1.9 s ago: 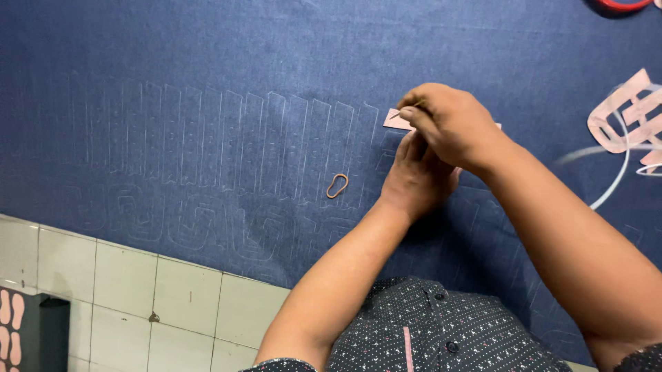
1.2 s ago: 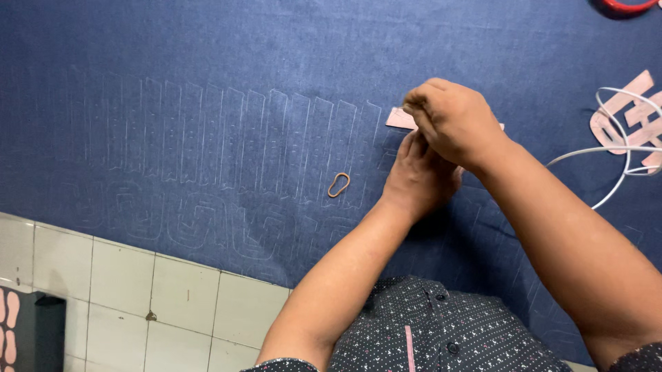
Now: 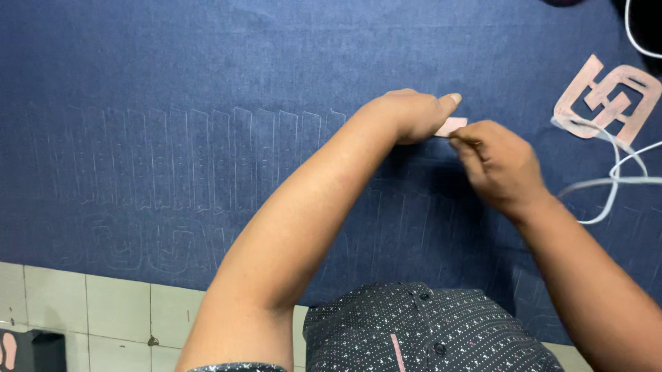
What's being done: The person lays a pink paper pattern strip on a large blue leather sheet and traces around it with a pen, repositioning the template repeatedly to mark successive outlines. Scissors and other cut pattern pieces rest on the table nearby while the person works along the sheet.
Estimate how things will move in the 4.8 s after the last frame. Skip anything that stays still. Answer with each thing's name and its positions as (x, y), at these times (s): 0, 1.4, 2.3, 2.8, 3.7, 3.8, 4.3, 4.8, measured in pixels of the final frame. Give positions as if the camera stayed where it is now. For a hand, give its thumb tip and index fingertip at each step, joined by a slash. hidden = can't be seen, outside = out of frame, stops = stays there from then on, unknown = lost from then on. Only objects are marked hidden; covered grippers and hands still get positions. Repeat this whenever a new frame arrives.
pink paper pattern strip: (440, 127) (410, 125) (409, 123) (401, 123) (416, 128) (424, 137) (517, 165) (500, 168)
thin brass-colored pen: (455, 137) (456, 127) (431, 123) (411, 126) (471, 136) (483, 137) (579, 174) (563, 171)
left hand: (455, 100)/(433, 119) (431, 177)/(425, 129) (430, 175)/(423, 137) (430, 173)/(423, 143) (418, 165)/(409, 115) (412, 160)/(399, 110) (390, 152)/(377, 107) (481, 212)/(481, 183)
right hand: (456, 141)/(458, 137) (452, 127)/(454, 122) (426, 127)/(427, 121) (407, 127)/(409, 122) (462, 145)/(466, 130) (478, 149)/(481, 135) (570, 186)/(577, 170) (553, 184)/(560, 167)

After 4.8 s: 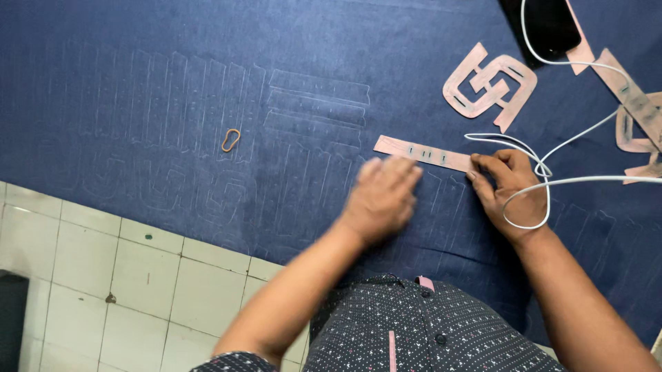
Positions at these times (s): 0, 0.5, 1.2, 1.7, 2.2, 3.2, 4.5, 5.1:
pink paper pattern strip: (426, 154) (423, 152) (423, 151) (422, 152) (421, 152) (422, 152) (385, 147) (422, 154)
thin brass-colored pen: (478, 162) (478, 164) (478, 162) (478, 162) (478, 163) (480, 161) (377, 138) (470, 159)
left hand: (404, 193)/(407, 165) (427, 203)/(412, 159) (429, 203)/(413, 158) (429, 203)/(412, 158) (429, 204)/(413, 159) (431, 205)/(431, 161) stops
right hand: (469, 174)/(476, 158) (474, 178)/(476, 158) (474, 176)/(477, 156) (474, 176)/(475, 156) (475, 174)/(476, 156) (474, 175)/(479, 156) (381, 135)/(384, 133) (465, 160)/(464, 156)

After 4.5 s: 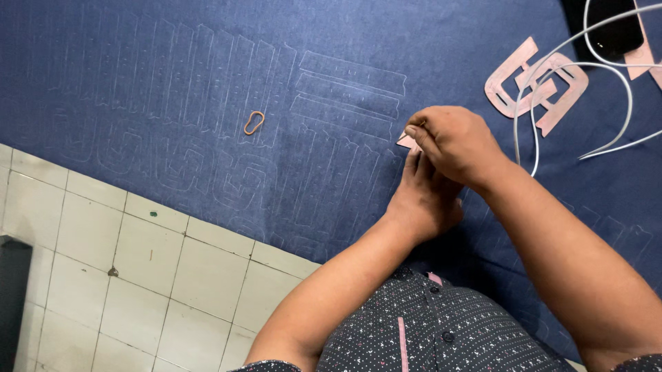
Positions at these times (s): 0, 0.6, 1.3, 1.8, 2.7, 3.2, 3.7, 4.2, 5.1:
pink paper pattern strip: (411, 142) (450, 151) (452, 152) (487, 162) (485, 160) (449, 152) (447, 152) stops
thin brass-colored pen: (407, 131) (503, 161) (519, 173) (504, 177) (497, 173) (493, 171) (491, 162) (491, 170) (464, 158)
left hand: (453, 200)/(464, 159) (454, 203)/(464, 157) (449, 182)/(458, 163) (479, 154)/(460, 156) (479, 162)/(470, 154) (449, 198)/(454, 158) (443, 202)/(452, 162) stops
right hand: (411, 128)/(414, 126) (497, 161)/(496, 156) (520, 181)/(524, 177) (504, 184)/(510, 179) (461, 175)/(462, 170) (502, 178)/(502, 171) (488, 163)/(490, 159) (480, 166)/(481, 158) (459, 161)/(460, 156)

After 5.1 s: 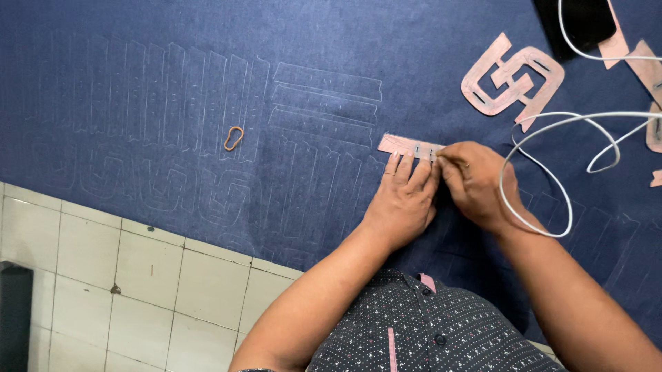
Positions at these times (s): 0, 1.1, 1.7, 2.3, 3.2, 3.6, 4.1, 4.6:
pink paper pattern strip: (426, 151) (438, 127) stops
thin brass-colored pen: (447, 156) (500, 138) (499, 139) (500, 138) (394, 113) (404, 106) (515, 132) (517, 156)
left hand: (433, 201)/(436, 161) (442, 185)/(436, 141) (440, 185)/(432, 143) (440, 184)/(438, 138) (446, 173)/(450, 128) (449, 179)/(454, 142) (443, 174)/(455, 137) (467, 144)/(450, 145)
right hand: (442, 160)/(442, 154) (485, 148)/(497, 131) (488, 150)/(496, 132) (494, 150)/(498, 133) (392, 115)/(393, 113) (405, 109)/(406, 102) (512, 134)/(515, 129) (513, 155)/(515, 152)

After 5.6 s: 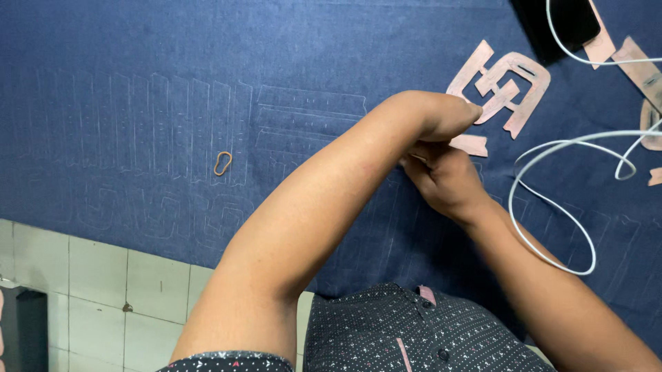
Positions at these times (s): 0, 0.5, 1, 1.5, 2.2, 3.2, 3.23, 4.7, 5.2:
pink paper pattern strip: (462, 144) (468, 141) (424, 136) (423, 133) (419, 134) (430, 104) (430, 105) (429, 113) (430, 112)
thin brass-colored pen: (417, 156) (460, 154) (476, 145) (458, 140) (436, 137) (493, 100) (491, 106) (493, 118) (494, 117)
left hand: (476, 111)/(464, 122) (469, 121)/(464, 129) (431, 189)/(437, 142) (431, 187)/(437, 144) (434, 190)/(435, 157) (443, 159)/(441, 113) (443, 160)/(441, 114) (438, 161)/(435, 120) (439, 162)/(437, 119)
right hand: (405, 161)/(397, 148) (456, 160)/(460, 155) (466, 145)/(465, 138) (450, 139)/(450, 133) (430, 138)/(429, 133) (485, 111)/(491, 91) (479, 121)/(489, 95) (485, 131)/(488, 111) (487, 128)/(489, 109)

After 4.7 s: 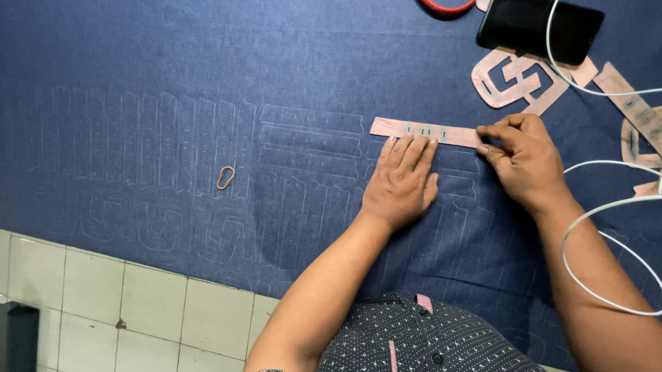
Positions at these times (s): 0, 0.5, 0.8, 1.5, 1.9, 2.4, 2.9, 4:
pink paper pattern strip: (426, 132) (427, 132) (427, 133) (429, 131) (429, 132) (427, 133) (428, 133) (456, 138)
thin brass-colored pen: (486, 137) (486, 136) (487, 137) (390, 119) (385, 112) (479, 128) (505, 145) (409, 151)
left hand: (435, 178)/(432, 139) (437, 178)/(434, 139) (437, 179)/(441, 140) (437, 173)/(435, 144) (437, 174)/(437, 144) (440, 179)/(444, 140) (440, 158)/(439, 145) (461, 108)/(443, 133)
right hand: (478, 149)/(481, 131) (481, 147)/(482, 129) (481, 149)/(483, 130) (390, 120)/(389, 114) (380, 115)/(382, 111) (469, 133)/(466, 126) (496, 146)/(497, 140) (396, 150)/(390, 141)

